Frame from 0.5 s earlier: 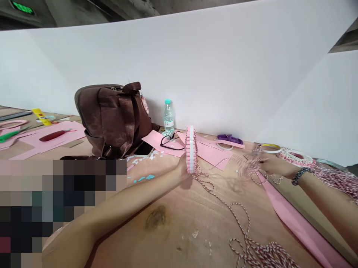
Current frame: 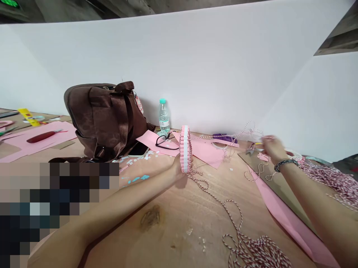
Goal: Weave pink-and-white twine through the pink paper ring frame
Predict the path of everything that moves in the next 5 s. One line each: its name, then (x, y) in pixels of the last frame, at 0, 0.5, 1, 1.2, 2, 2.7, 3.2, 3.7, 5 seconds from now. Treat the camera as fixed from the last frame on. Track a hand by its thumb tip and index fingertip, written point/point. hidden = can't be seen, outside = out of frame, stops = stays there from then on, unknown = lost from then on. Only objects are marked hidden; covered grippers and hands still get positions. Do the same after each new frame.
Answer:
pink paper ring frame with woven twine: (186, 150) (193, 148) (213, 150) (211, 152) (232, 142) (216, 147) (206, 155) (202, 156) (205, 160)
pink-and-white twine: (208, 182) (200, 182) (204, 178) (204, 177) (208, 177) (200, 184) (198, 187) (202, 187) (202, 188)
left hand: (188, 149)/(192, 151) (186, 149)/(189, 151) (206, 161)/(206, 164) (208, 169)/(212, 173) (208, 170)/(209, 169) (199, 158)/(201, 157) (192, 152)/(197, 156) (195, 152)/(196, 158) (190, 151)/(196, 155)
right hand: (256, 140)/(256, 142) (197, 175)/(205, 163) (228, 159)/(225, 159) (226, 162)/(226, 164) (243, 155)/(245, 157) (230, 161)/(225, 157) (224, 174)/(225, 169) (225, 168)/(222, 169) (225, 166)/(223, 170)

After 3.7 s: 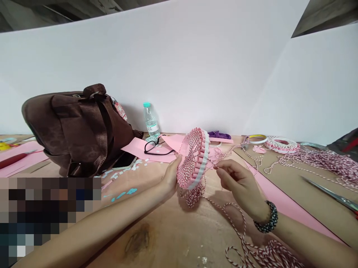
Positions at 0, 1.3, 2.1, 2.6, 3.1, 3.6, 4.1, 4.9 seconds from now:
pink paper ring frame with woven twine: (194, 159) (197, 163) (195, 159) (194, 154) (211, 153) (222, 143) (213, 149) (206, 149)
pink-and-white twine: (194, 195) (193, 197) (193, 195) (193, 194) (192, 194) (192, 194) (206, 195) (195, 192)
left hand: (185, 154)/(187, 162) (180, 155)/(188, 158) stops
right hand: (218, 169)/(215, 170) (218, 167)/(217, 172) (215, 169)/(214, 166) (204, 183)/(210, 187) (226, 161)/(226, 164) (234, 158)/(231, 156) (231, 159)/(229, 160) (227, 161)/(225, 165)

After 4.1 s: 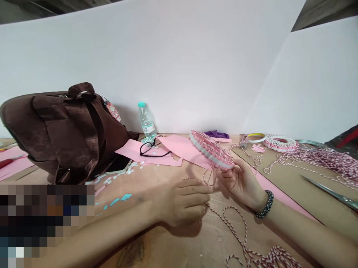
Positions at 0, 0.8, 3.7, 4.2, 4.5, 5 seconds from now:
pink paper ring frame with woven twine: (211, 150) (204, 151) (157, 147) (154, 146) (173, 146) (220, 135)
pink-and-white twine: (205, 199) (194, 198) (204, 190) (196, 191) (183, 198) (185, 199)
left hand: (202, 212)/(200, 216) (194, 204)/(191, 207) (172, 153)/(168, 158) (171, 153)/(169, 157) (170, 151)/(174, 154) (195, 173)/(198, 176)
right hand: (230, 160)/(228, 161) (226, 163)/(224, 167) (241, 145)/(243, 151) (240, 142)/(241, 139) (181, 175)/(188, 163) (230, 149)/(232, 152)

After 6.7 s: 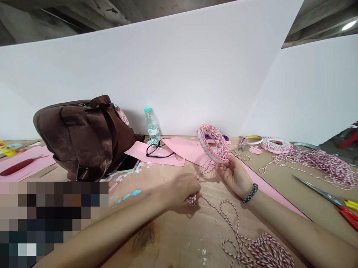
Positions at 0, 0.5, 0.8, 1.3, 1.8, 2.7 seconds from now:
pink paper ring frame with woven twine: (214, 144) (212, 146) (213, 145) (210, 148) (207, 162) (211, 156)
pink-and-white twine: (192, 197) (194, 200) (191, 193) (190, 194) (192, 196) (200, 197)
left hand: (201, 200)/(198, 201) (201, 200)/(205, 201) (196, 177)/(198, 174) (196, 178)/(198, 179) (201, 191)/(197, 187) (202, 200)/(207, 200)
right hand: (227, 156)/(229, 159) (226, 157)/(230, 160) (228, 156)/(230, 159) (225, 155)/(226, 157) (221, 155)/(222, 161) (227, 154)/(228, 158)

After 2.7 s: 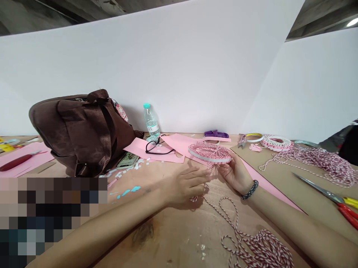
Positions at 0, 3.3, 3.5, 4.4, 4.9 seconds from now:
pink paper ring frame with woven twine: (210, 153) hidden (179, 161) (187, 158) (190, 162)
pink-and-white twine: (199, 194) (185, 188) (194, 185) (211, 179) (211, 183)
right hand: (226, 151)/(228, 155) (193, 188)/(188, 190) (205, 177)/(206, 181) (227, 162)/(228, 168) (221, 181)/(222, 185)

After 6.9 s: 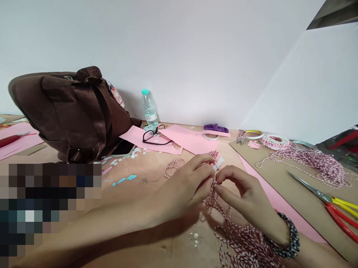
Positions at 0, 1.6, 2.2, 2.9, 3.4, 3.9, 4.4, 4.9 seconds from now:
pink-and-white twine: (213, 190) (189, 210) (206, 193) (207, 188) (210, 183) (210, 181) (211, 180) (210, 176)
left hand: (210, 178)/(217, 183) (210, 173)/(215, 176) (206, 179)/(206, 176) (208, 176)/(208, 175) (206, 173)/(206, 173) (203, 174)/(206, 173) (199, 174)/(201, 171) (202, 171)/(203, 169)
right hand: (217, 186)/(216, 185) (183, 184)/(178, 172) (221, 167)/(221, 167) (211, 179)/(211, 179) (213, 173)/(215, 175) (212, 173)/(212, 174) (214, 175)/(212, 178) (218, 173)/(214, 171)

